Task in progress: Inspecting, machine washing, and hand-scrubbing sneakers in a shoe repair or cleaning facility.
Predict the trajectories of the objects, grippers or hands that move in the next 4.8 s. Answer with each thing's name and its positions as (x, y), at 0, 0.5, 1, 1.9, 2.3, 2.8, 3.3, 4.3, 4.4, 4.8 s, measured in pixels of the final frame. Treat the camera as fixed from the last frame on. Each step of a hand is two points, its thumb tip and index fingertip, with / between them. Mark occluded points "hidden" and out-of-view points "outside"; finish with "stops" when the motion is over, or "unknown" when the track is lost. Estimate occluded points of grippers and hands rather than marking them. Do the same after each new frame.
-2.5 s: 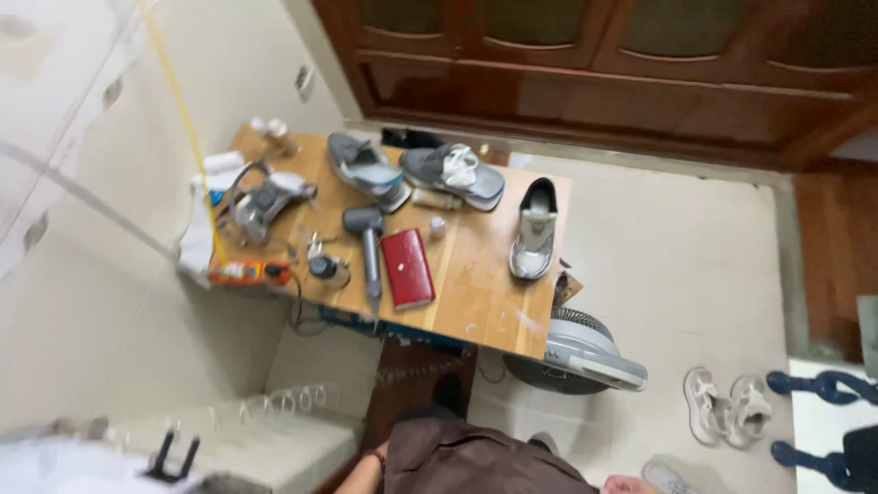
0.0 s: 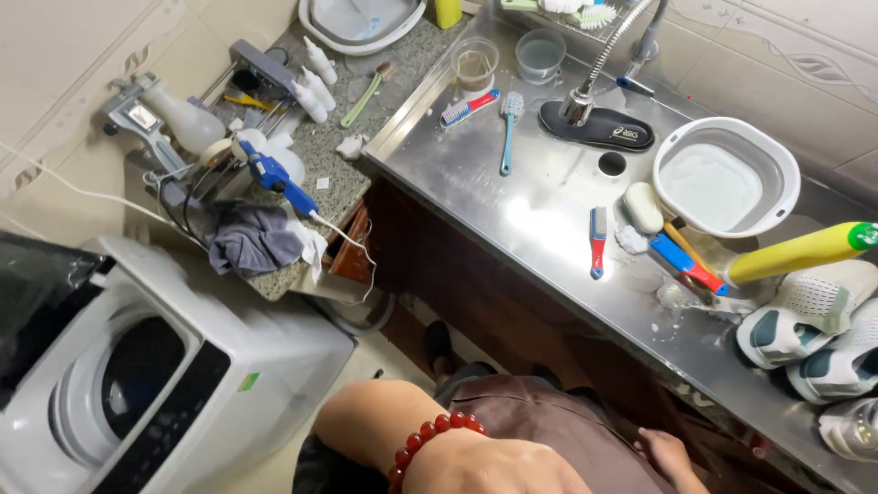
silver and beige sneaker: (851, 428) (851, 428) (851, 428) (728, 256) (530, 174) (513, 162) (514, 166) (539, 132) (540, 132) (529, 128)
right hand: (639, 425)/(635, 430) (581, 394)/(576, 394) (830, 415)/(861, 425) (671, 318)/(699, 319) (531, 246)/(544, 233) (533, 241)/(536, 223) (559, 218)/(556, 200) (569, 104)/(570, 84) (602, 87)/(593, 69) (653, 54)/(667, 54)

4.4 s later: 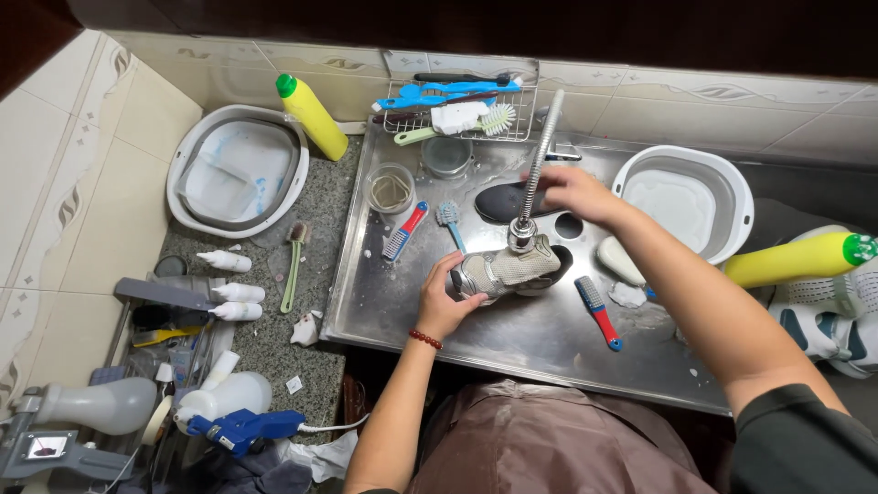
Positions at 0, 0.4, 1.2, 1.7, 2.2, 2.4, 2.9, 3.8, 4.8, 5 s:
silver and beige sneaker: (510, 270) (501, 278) (516, 268) (506, 257) (504, 271) (510, 265) (513, 268) (509, 272) (489, 272) (490, 269)
flexible chrome faucet: (539, 165) (539, 165) (525, 156) (522, 159) (534, 174) (548, 178) (535, 161) (527, 159) (540, 176) (555, 181)
left hand: (483, 296)/(462, 258) (480, 292)/(455, 262) (489, 269)/(463, 247) (480, 254)/(480, 251) (475, 266)/(485, 258) (473, 262)/(486, 259) (472, 255)/(475, 249) (456, 229)/(473, 226) (430, 238)/(443, 229) (429, 236)/(443, 227)
right hand: (545, 201)/(524, 180) (569, 140)/(578, 129) (502, 223)/(498, 203) (494, 233)/(490, 214) (509, 246)/(503, 227) (524, 253)/(514, 234) (507, 223)/(503, 203) (496, 234)/(498, 194) (515, 257)/(523, 225) (532, 261)/(537, 232)

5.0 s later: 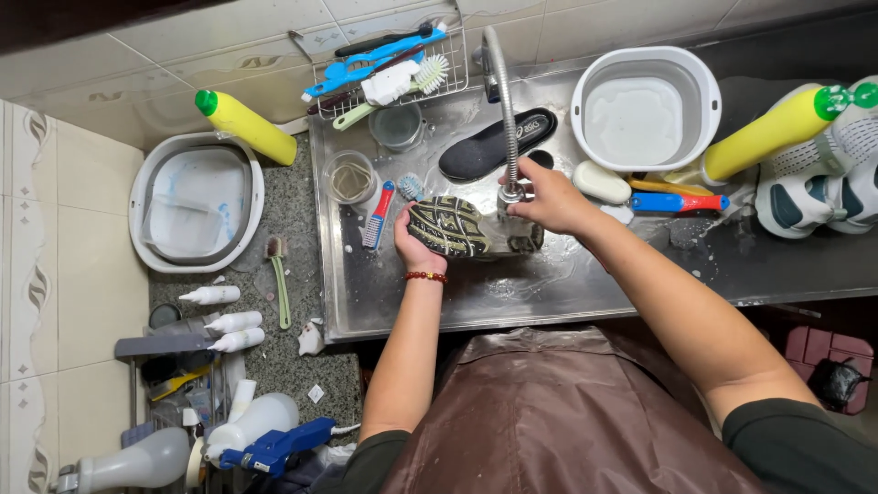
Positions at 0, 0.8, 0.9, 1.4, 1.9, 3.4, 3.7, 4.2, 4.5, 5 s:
silver and beige sneaker: (472, 229) (472, 240) (469, 242) (489, 239) (495, 243) (505, 235) (504, 238) (528, 247) (530, 247) (521, 249)
flexible chrome faucet: (508, 121) (512, 117) (517, 117) (508, 126) (533, 118) (517, 113) (511, 113) (506, 117) (514, 118) (514, 121)
left hand: (402, 213)/(413, 201) (421, 228)/(427, 218) (411, 232)/(419, 226) (433, 238)/(443, 229) (431, 245)/(442, 233) (506, 271)/(487, 252) (496, 288)/(474, 248) (491, 281)/(500, 270) (491, 277)/(502, 267) (476, 274)/(494, 258)
right hand: (507, 210)/(504, 178) (510, 208)/(509, 176) (516, 205)/(514, 175) (492, 215)/(487, 185) (531, 208)/(530, 177) (510, 203)/(514, 165) (510, 199)/(512, 165) (504, 209)/(507, 174) (519, 213)/(520, 180) (525, 211)/(517, 189)

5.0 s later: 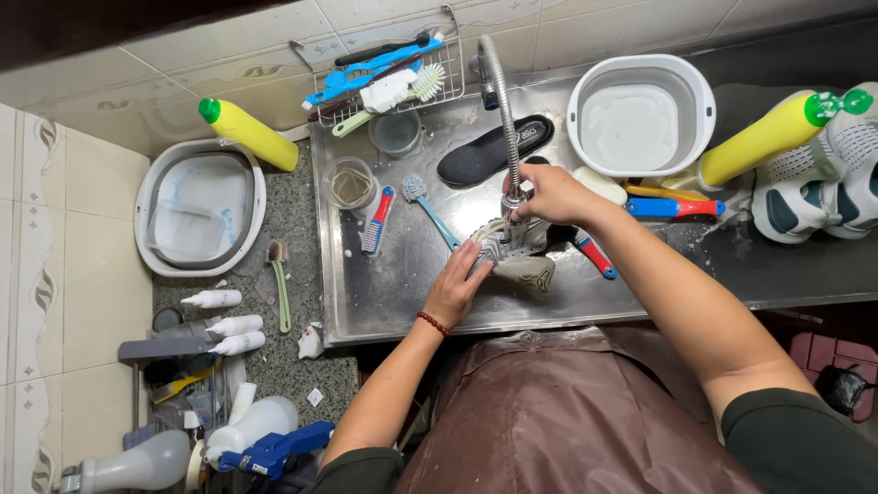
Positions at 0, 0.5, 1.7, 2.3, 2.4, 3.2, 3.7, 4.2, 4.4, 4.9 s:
silver and beige sneaker: (516, 252) (508, 255) (491, 242) (478, 251) (477, 249) (484, 252) (507, 254) (553, 242) (573, 236) (586, 232)
flexible chrome faucet: (508, 126) (503, 129) (511, 124) (526, 127) (524, 129) (521, 131) (521, 131) (521, 131) (521, 131) (516, 121)
left hand: (471, 277)/(489, 261) (484, 288)/(478, 257) (481, 274)/(461, 252) (465, 287)/(445, 264) (460, 284)/(442, 263) (426, 281)/(434, 272) (443, 262)/(454, 256) (492, 230)/(497, 233) (511, 224)/(509, 222) (536, 206)/(521, 183)
right hand: (519, 215)/(511, 193) (507, 222)/(501, 196) (508, 217)/(505, 189) (530, 207)/(525, 178) (527, 207)/(522, 176) (550, 236)/(532, 231) (571, 257)/(558, 236) (608, 265)/(606, 245) (624, 265)/(629, 246) (595, 274)/(631, 246)

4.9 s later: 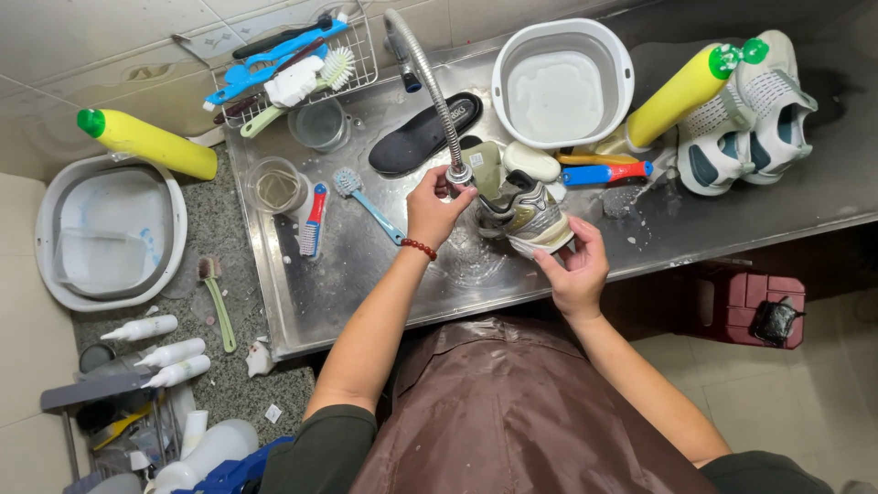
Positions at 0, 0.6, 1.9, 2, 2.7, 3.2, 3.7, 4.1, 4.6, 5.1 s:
silver and beige sneaker: (524, 211) (476, 215) (442, 220) (440, 224) (440, 233) stops
flexible chrome faucet: (439, 104) (428, 115) (437, 119) (438, 118) (417, 116) (419, 103) (412, 105) (425, 98) stops
left hand: (473, 190)/(456, 167) (453, 204)/(440, 185) (422, 240)/(428, 237) (422, 240)/(428, 237) (418, 242)/(425, 241) (422, 267)/(411, 260) (429, 282)/(422, 274) (424, 282)/(387, 254) stops
right hand: (538, 253)/(569, 221) (476, 271)/(499, 246) (460, 232)/(479, 194) (450, 212)/(463, 164) (424, 214)/(414, 176) (437, 197)/(423, 159) (432, 206)/(416, 169) (458, 155)/(448, 113) (415, 107)/(397, 66) (440, 90)/(430, 46)

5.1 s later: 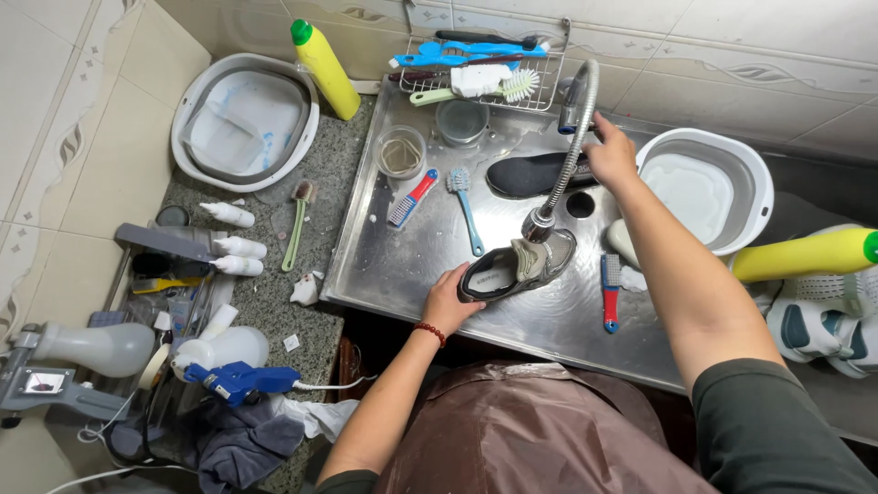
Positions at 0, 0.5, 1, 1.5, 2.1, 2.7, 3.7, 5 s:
silver and beige sneaker: (519, 266) (525, 268) (521, 269) (520, 260) (481, 284) (493, 272) (547, 255) (558, 245)
left hand: (483, 307)/(467, 263) (492, 274)/(484, 248) (503, 257)/(500, 256) (505, 243)/(500, 242) (472, 265)/(455, 265) (479, 257)/(475, 255) (521, 239)/(525, 236) (532, 288)/(499, 231)
right hand: (583, 146)/(595, 105) (560, 209)/(541, 177) (533, 231)/(531, 204) (574, 229)/(582, 227) (540, 233)/(531, 231) (572, 216)/(550, 211) (539, 265)/(566, 253) (574, 279)/(566, 266)

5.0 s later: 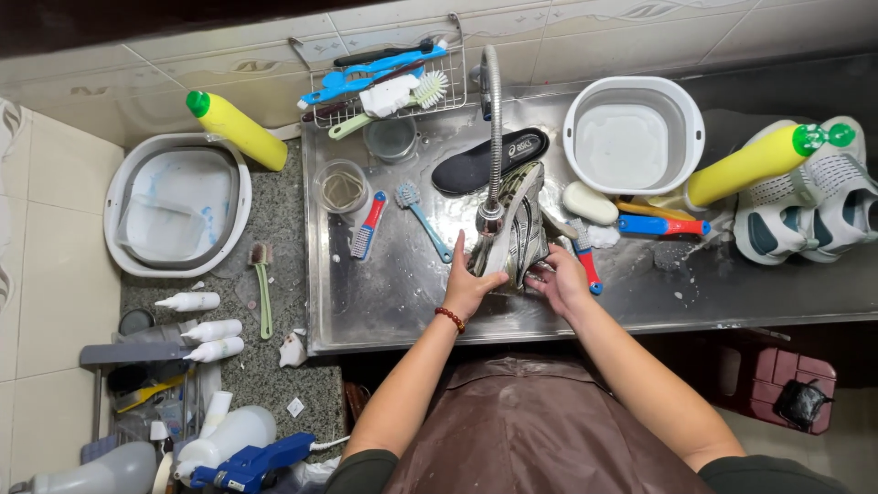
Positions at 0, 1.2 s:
silver and beige sneaker: (519, 228) (511, 259)
left hand: (506, 277)/(459, 232) (451, 227)/(461, 217)
right hand: (544, 255)/(533, 244) (536, 276)/(538, 232)

